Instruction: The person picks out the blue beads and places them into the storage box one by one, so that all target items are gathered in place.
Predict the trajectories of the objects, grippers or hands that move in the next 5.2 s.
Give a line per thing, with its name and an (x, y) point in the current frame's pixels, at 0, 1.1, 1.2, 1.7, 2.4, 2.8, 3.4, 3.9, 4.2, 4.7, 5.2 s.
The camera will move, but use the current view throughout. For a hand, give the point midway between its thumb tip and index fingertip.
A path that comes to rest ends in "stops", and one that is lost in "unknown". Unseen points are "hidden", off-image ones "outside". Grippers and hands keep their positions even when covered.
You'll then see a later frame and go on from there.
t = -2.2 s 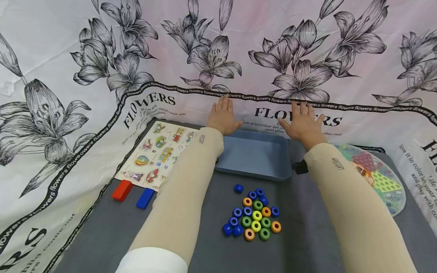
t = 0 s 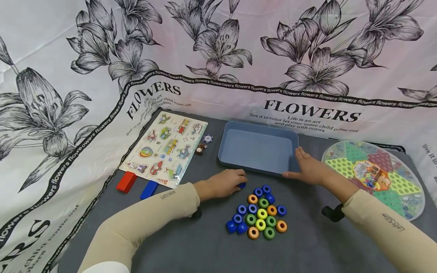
blue bead: (242, 184) (244, 132) (243, 131) (244, 140) stops
blue bead: (266, 189) (266, 189) (266, 189) (266, 189) (267, 188) (268, 192) (272, 189) (260, 136) (253, 130) (234, 157) (234, 157)
left hand: (248, 185) (247, 134) (246, 133) (246, 131) (272, 189) (272, 194) (278, 190) (267, 139) (260, 131) (262, 128) (259, 172)

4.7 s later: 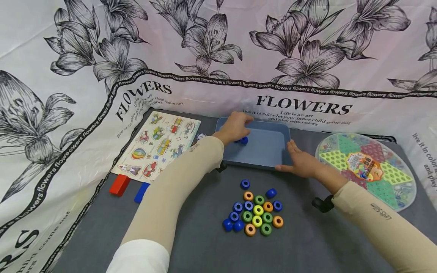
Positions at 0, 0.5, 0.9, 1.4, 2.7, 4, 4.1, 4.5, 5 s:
blue bead: (245, 184) (245, 184) (246, 184) (249, 154) (244, 129) (247, 160) stops
blue bead: (271, 193) (271, 193) (271, 193) (271, 193) (271, 193) (271, 193) (271, 193) (272, 191) (273, 180)
left hand: (255, 125) (253, 169) (246, 191) (255, 157) (251, 131) (257, 191) (263, 191) (278, 193) (278, 180)

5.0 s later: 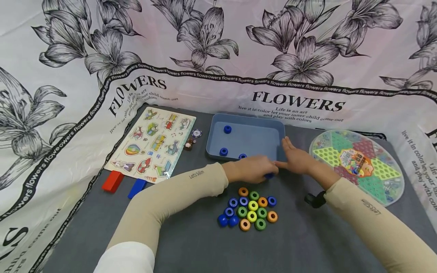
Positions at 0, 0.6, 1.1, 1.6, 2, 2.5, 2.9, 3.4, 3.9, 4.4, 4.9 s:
blue bead: (269, 175) (248, 131) (244, 129) (230, 148) stops
blue bead: (223, 220) (223, 220) (223, 220) (223, 220) (223, 220) (223, 222) (233, 212) (245, 165) (243, 126) (242, 124) (243, 129)
left hand: (274, 176) (255, 134) (252, 131) (256, 135) (241, 201) (228, 221) (239, 213) (254, 170) (256, 130) (254, 127) (253, 133)

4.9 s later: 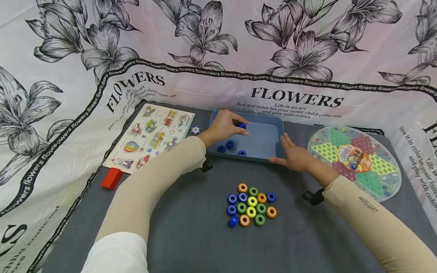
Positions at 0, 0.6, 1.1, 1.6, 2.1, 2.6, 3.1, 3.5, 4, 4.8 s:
blue bead: (242, 126) (242, 122) (237, 136) (232, 151) stops
blue bead: (270, 197) (270, 197) (270, 197) (273, 198) (277, 188) (253, 137) (244, 127) (245, 127) (238, 138) (238, 138)
left hand: (252, 129) (252, 125) (264, 148) (278, 199) (281, 192) (262, 140) (253, 130) (253, 129) (256, 130) (235, 203)

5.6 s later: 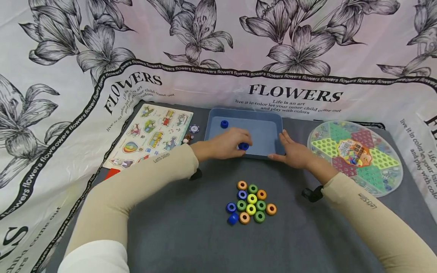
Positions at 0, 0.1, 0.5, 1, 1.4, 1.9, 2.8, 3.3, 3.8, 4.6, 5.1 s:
blue bead: (243, 146) (246, 137) (251, 125) (254, 128) (271, 154) stops
blue bead: (242, 195) (242, 195) (242, 195) (242, 195) (242, 195) (242, 195) (246, 161) (250, 137) (252, 126) (253, 151) (253, 151)
left hand: (253, 149) (256, 141) (259, 131) (261, 132) (261, 133) (249, 185) (253, 193) (259, 141) (261, 130) (262, 131) (249, 189)

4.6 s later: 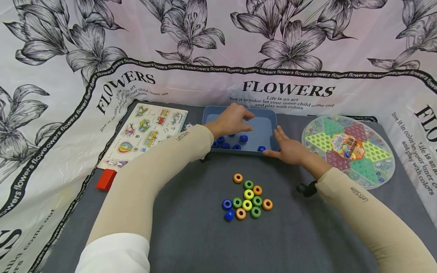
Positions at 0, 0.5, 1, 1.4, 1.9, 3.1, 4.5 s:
blue bead: (227, 204) (227, 204) (224, 207) (226, 203) (234, 153) (231, 142) (231, 142)
left hand: (256, 128) (244, 185) (230, 211) (231, 205) (241, 156) (244, 128) (242, 196)

